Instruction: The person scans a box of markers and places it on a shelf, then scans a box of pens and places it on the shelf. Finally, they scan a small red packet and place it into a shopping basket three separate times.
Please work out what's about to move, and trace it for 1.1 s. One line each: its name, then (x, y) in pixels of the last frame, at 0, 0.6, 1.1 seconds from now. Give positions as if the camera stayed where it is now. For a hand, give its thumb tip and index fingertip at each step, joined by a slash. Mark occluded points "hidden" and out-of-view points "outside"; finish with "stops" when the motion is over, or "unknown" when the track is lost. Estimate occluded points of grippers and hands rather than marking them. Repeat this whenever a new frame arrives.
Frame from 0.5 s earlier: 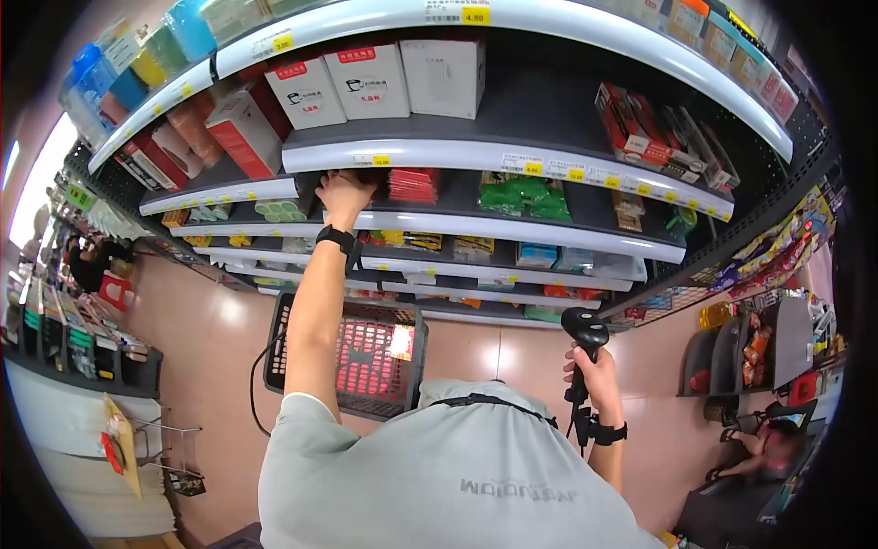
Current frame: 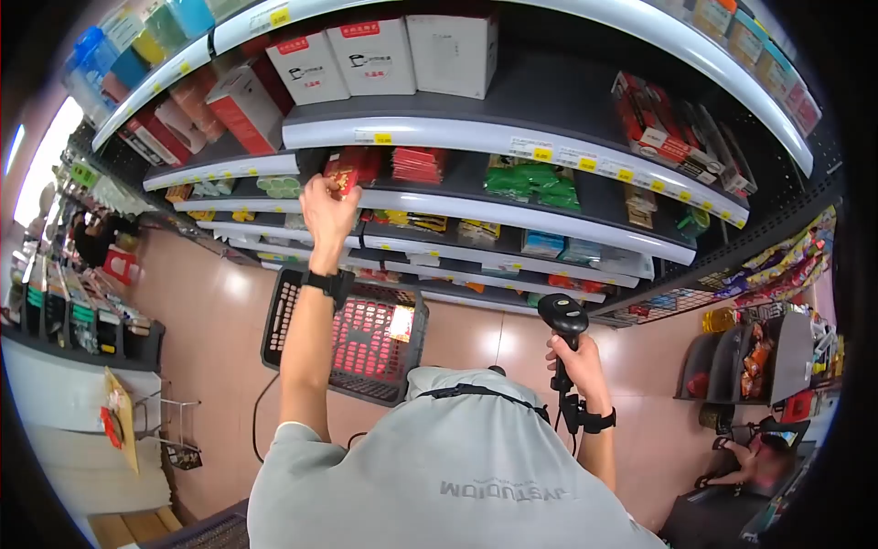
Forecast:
small red packet: (344, 174) (366, 282) (377, 280)
black barcode scanner: (562, 320) (453, 304) (448, 302)
left hand: (356, 192)/(336, 189) (332, 302)/(374, 274) (343, 308)/(383, 273)
right hand: (553, 338)/(554, 338) (449, 336)/(450, 332) (443, 336)/(440, 324)

